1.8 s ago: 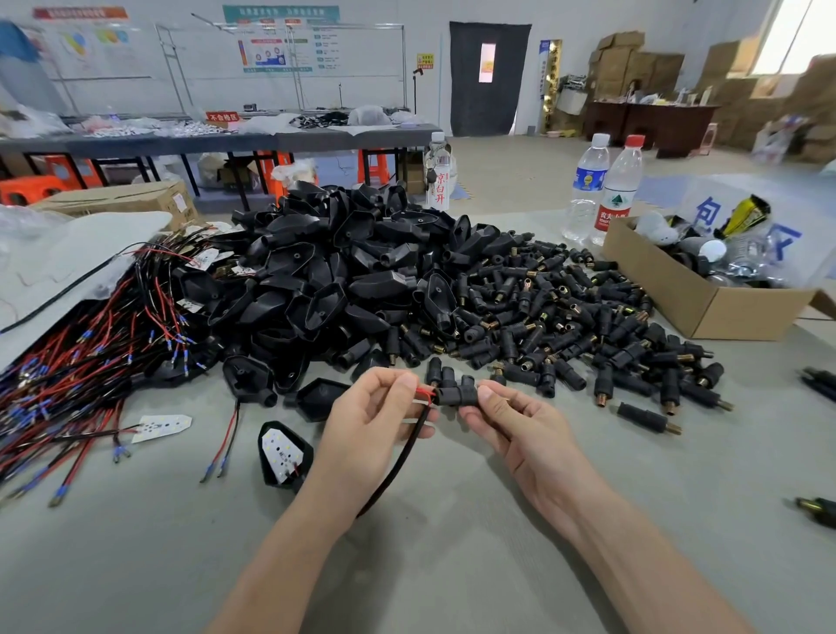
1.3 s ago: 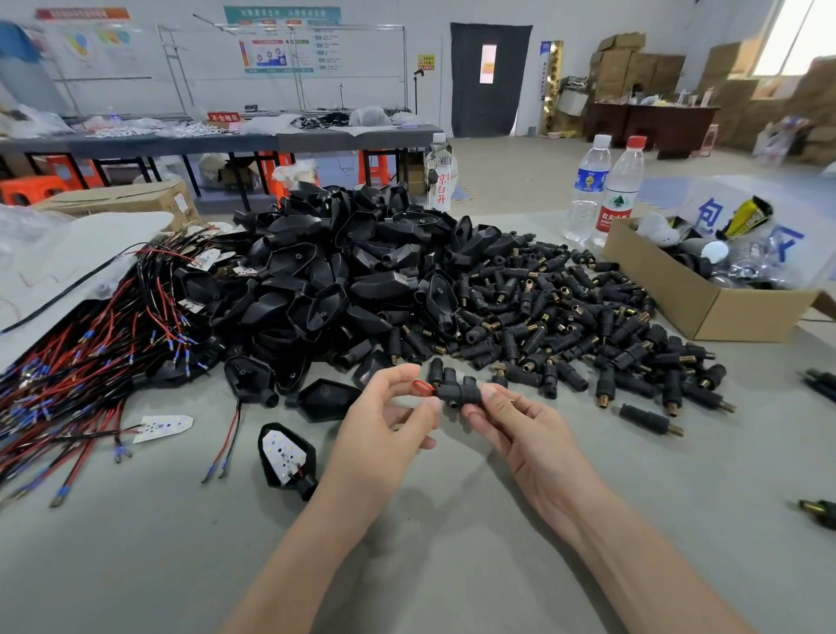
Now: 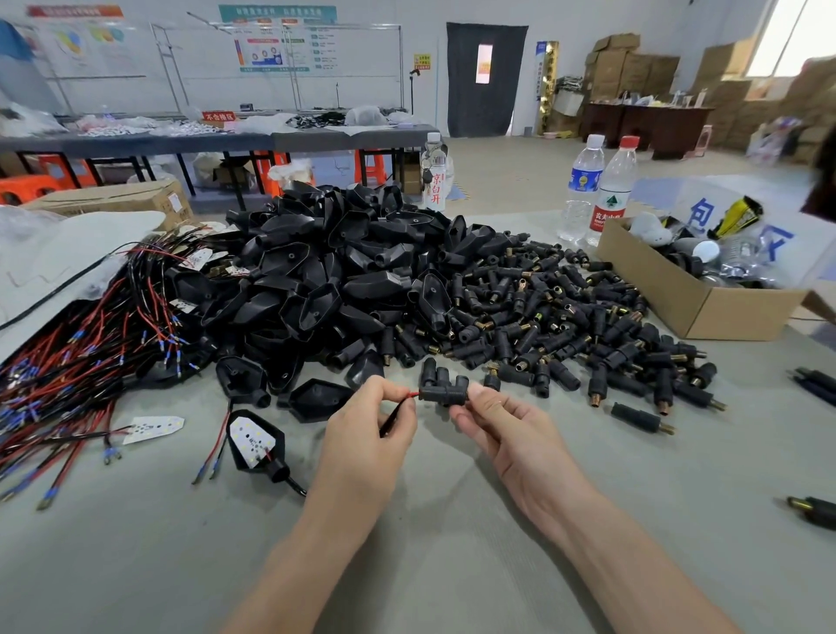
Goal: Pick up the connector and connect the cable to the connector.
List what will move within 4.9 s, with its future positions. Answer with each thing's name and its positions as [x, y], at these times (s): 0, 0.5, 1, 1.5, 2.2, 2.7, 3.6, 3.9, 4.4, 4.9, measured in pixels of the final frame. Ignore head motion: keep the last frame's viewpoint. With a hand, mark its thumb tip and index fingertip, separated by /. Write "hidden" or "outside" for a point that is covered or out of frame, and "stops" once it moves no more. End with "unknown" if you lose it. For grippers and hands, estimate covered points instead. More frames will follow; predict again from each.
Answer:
black plastic lamp housing: [257, 443] [260, 444] [264, 445] [265, 448] [266, 452] [266, 455] stops
black and red cable with circuit board: [391, 420] [384, 453] [383, 460] [381, 467] [382, 463] [387, 464] [392, 467] [390, 471] [393, 471] [310, 506]
left hand: [412, 401]/[414, 400] [406, 390]/[427, 390] [412, 394]/[419, 406] [416, 393]/[416, 404] [407, 391]/[414, 407] [412, 397]/[417, 398] [415, 391]/[423, 401] [414, 395]/[424, 399] [424, 401]/[425, 413] [437, 402]/[427, 390]
right hand: [475, 390]/[451, 397] [478, 387]/[460, 387] [476, 390]/[456, 390] [476, 388]/[455, 390] [474, 387]/[452, 396] [481, 383]/[461, 395] [477, 388]/[475, 385] [482, 387]/[471, 386] [484, 387]/[460, 390] [488, 382]/[467, 382]

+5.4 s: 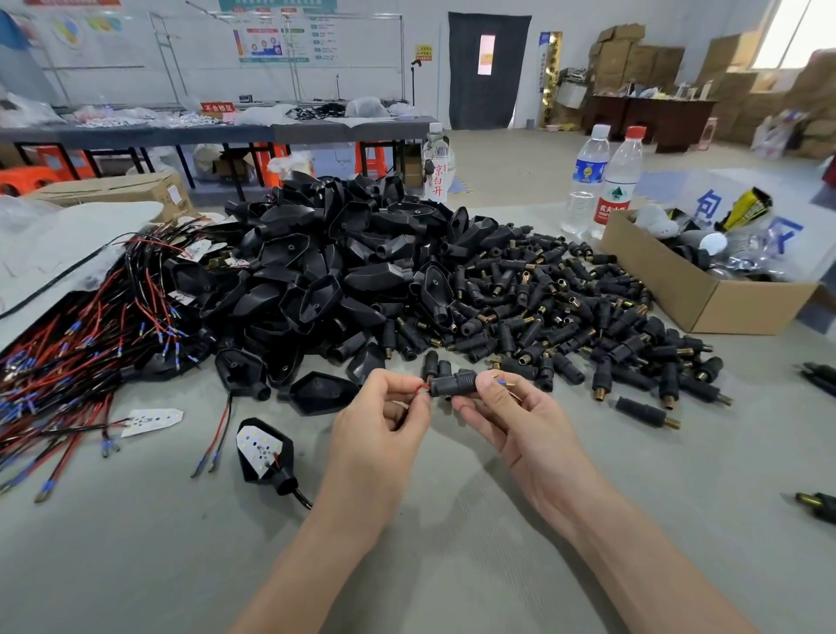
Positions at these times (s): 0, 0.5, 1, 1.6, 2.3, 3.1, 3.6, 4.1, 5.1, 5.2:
black cylindrical connector with brass tip: [453, 384] [452, 395] [446, 392] [447, 392] [465, 394] [514, 396] [528, 391] [532, 382] [505, 392] [505, 392]
black plastic lamp housing: [265, 454] [267, 452] [265, 454] [264, 453] [283, 432] [315, 433] [333, 434] [338, 415] [343, 434] [342, 436]
black and red cable with circuit board: [304, 502] [413, 428] [408, 423] [408, 425] [419, 419] [430, 461] [441, 438] [438, 403] [444, 418] [443, 418]
left hand: [427, 393]/[427, 387] [449, 407]/[456, 387] [441, 400]/[445, 392] [442, 398]/[451, 386] [443, 413]/[434, 413] [363, 400]/[373, 382] [315, 419]/[316, 415] [310, 406]/[312, 407] [348, 449]/[358, 434] [348, 456]/[348, 437]
right hand: [487, 377]/[471, 375] [481, 380]/[469, 377] [497, 367]/[480, 376] [486, 371]/[466, 372] [511, 364]/[501, 379] [565, 348]/[554, 357] [585, 347]/[574, 355] [600, 353]/[589, 359] [544, 368]/[527, 368] [543, 373]/[525, 369]

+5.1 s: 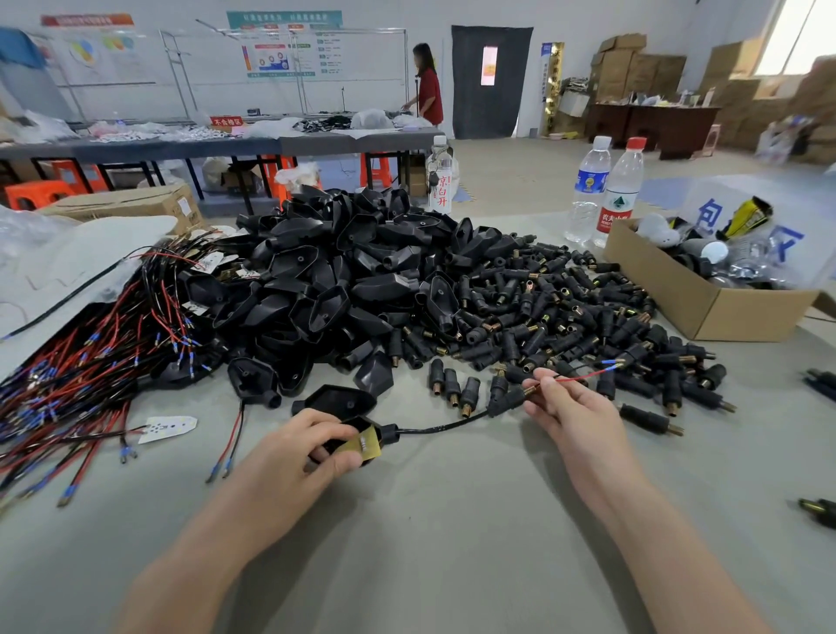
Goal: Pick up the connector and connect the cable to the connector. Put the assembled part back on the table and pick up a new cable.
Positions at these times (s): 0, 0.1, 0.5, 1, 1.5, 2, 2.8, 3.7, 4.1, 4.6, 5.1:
black cylindrical connector with brass tip: [509, 400] [509, 400] [516, 388] [504, 391] [508, 399] [530, 388] [477, 396] [458, 395] [463, 389] [456, 393] [449, 400]
black plastic lamp housing: [353, 441] [351, 442] [355, 444] [353, 440] [362, 444] [376, 429] [363, 411] [367, 409] [373, 411] [371, 416] [377, 420]
black and red cable with circuit board: [451, 425] [449, 425] [451, 409] [446, 411] [456, 422] [477, 403] [504, 388] [506, 381] [512, 375] [519, 379] [530, 388]
left hand: [358, 456]/[367, 441] [358, 462]/[358, 444] [342, 432]/[341, 430] [335, 435]/[324, 439] [341, 435]/[360, 430] [353, 426]/[369, 425] [337, 406]/[358, 407] [345, 405]/[359, 399] [349, 407]/[365, 404] [347, 410]/[363, 402] [355, 414]/[367, 406]
right hand: [548, 376]/[531, 376] [547, 381]/[530, 377] [559, 365]/[545, 363] [544, 373]/[535, 363] [562, 364]/[555, 359] [590, 366]/[585, 358] [522, 375]/[504, 372] [488, 382]/[479, 383] [472, 403]/[460, 374] [462, 405]/[456, 375] [455, 411]/[448, 382]

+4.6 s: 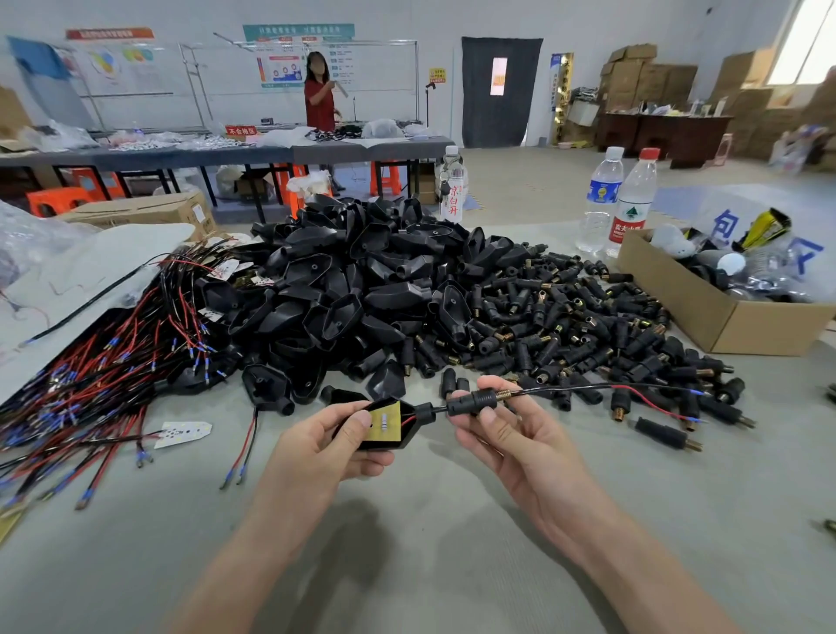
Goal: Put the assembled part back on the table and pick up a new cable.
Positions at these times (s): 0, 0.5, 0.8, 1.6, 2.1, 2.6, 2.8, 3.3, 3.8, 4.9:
black cylindrical connector with brass tip: [472, 403] [464, 410] [465, 411] [464, 410] [463, 414] [453, 419] [461, 409] [469, 407] [479, 406] [466, 428]
black plastic lamp housing: [385, 424] [392, 429] [398, 435] [397, 442] [403, 440] [395, 440] [401, 432] [413, 427] [421, 428] [418, 465]
black and red cable with circuit board: [536, 390] [546, 399] [549, 386] [531, 369] [539, 376] [548, 386] [550, 411] [558, 400] [570, 383] [552, 402]
left hand: [362, 418]/[377, 409] [370, 422]/[382, 414] [380, 431]/[395, 432] [384, 400]/[419, 428] [398, 415]/[396, 447] [413, 422]/[405, 445] [412, 426]/[413, 423] [393, 433]/[416, 406] [399, 437]/[421, 408] [416, 417]/[444, 429]
right hand: [478, 414]/[472, 384] [471, 421]/[463, 391] [472, 418]/[463, 392] [463, 405]/[458, 398] [484, 394]/[450, 397] [476, 399]/[446, 393] [491, 396]/[475, 385] [523, 384]/[506, 386] [568, 369]/[550, 379] [509, 392]/[494, 394]

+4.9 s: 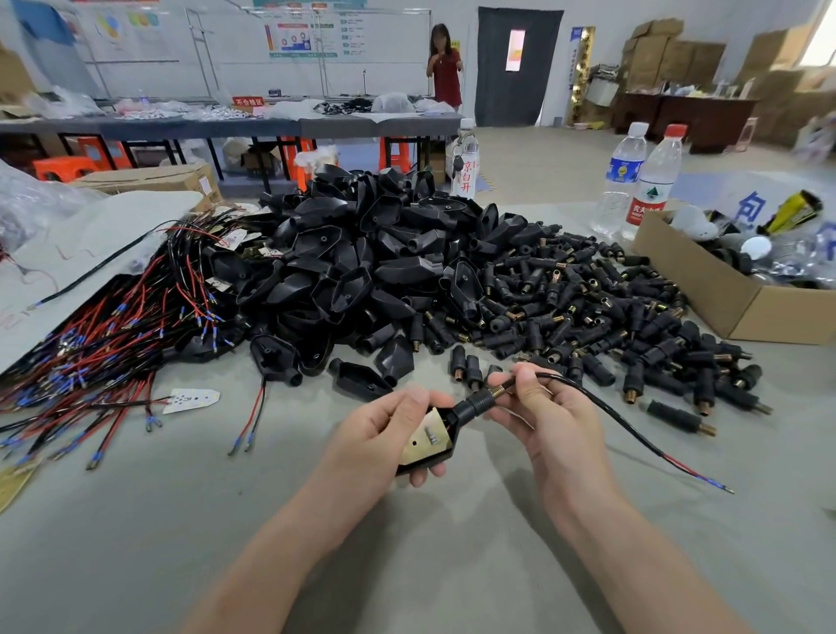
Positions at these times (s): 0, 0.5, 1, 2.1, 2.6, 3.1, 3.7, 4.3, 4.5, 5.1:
black cylindrical connector with brass tip: [475, 404] [463, 404] [453, 412] [421, 438] [118, 439] hidden hidden outside stops
black plastic lamp housing: [426, 438] [411, 435] [405, 435] hidden outside outside outside outside stops
black and red cable with circuit board: [566, 380] [555, 384] [554, 387] [526, 395] [218, 425] [43, 463] outside outside stops
left hand: [426, 389]/[454, 404] [408, 419]/[438, 398] [395, 416]/[431, 415] [446, 441]/[422, 445] [113, 440]/[134, 408] outside outside [174, 381]/[188, 358] [224, 347]/[235, 332] [187, 291]/[197, 306]
right hand: [521, 369]/[505, 371] [512, 371]/[492, 372] [506, 374]/[487, 383] [474, 380]/[455, 396] [317, 416]/[296, 428] [184, 471]/[160, 473] [44, 519]/[42, 504] [315, 379]/[295, 381] [367, 370]/[344, 368] [388, 360]/[364, 351]

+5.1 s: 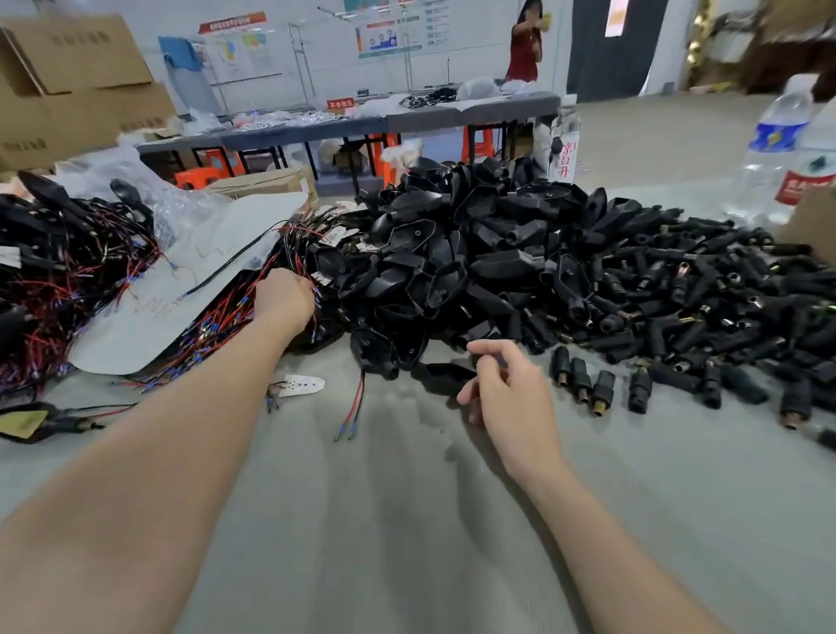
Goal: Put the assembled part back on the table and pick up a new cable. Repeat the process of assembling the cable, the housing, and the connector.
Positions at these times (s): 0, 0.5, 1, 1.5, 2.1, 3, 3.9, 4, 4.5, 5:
black and red cable with circuit board: hidden hidden hidden [306, 302] [258, 265] [206, 252] [297, 316] [355, 352] [357, 371] [373, 393]
left hand: [299, 286]/[306, 299] [318, 364]/[318, 387] [317, 304]/[304, 314] [308, 327]/[296, 331] [217, 274]/[208, 286] [141, 251]/[125, 241] [282, 269]/[302, 270] [295, 292]/[320, 296] [297, 348]/[306, 355] [319, 346]/[276, 331]
right hand: [489, 360]/[465, 350] [491, 365]/[467, 355] [498, 365]/[472, 353] [499, 367]/[474, 353] [499, 365]/[473, 353] [499, 367]/[475, 353] [479, 354]/[452, 356] [472, 351]/[440, 369] [496, 346]/[468, 353] [483, 375]/[471, 367]

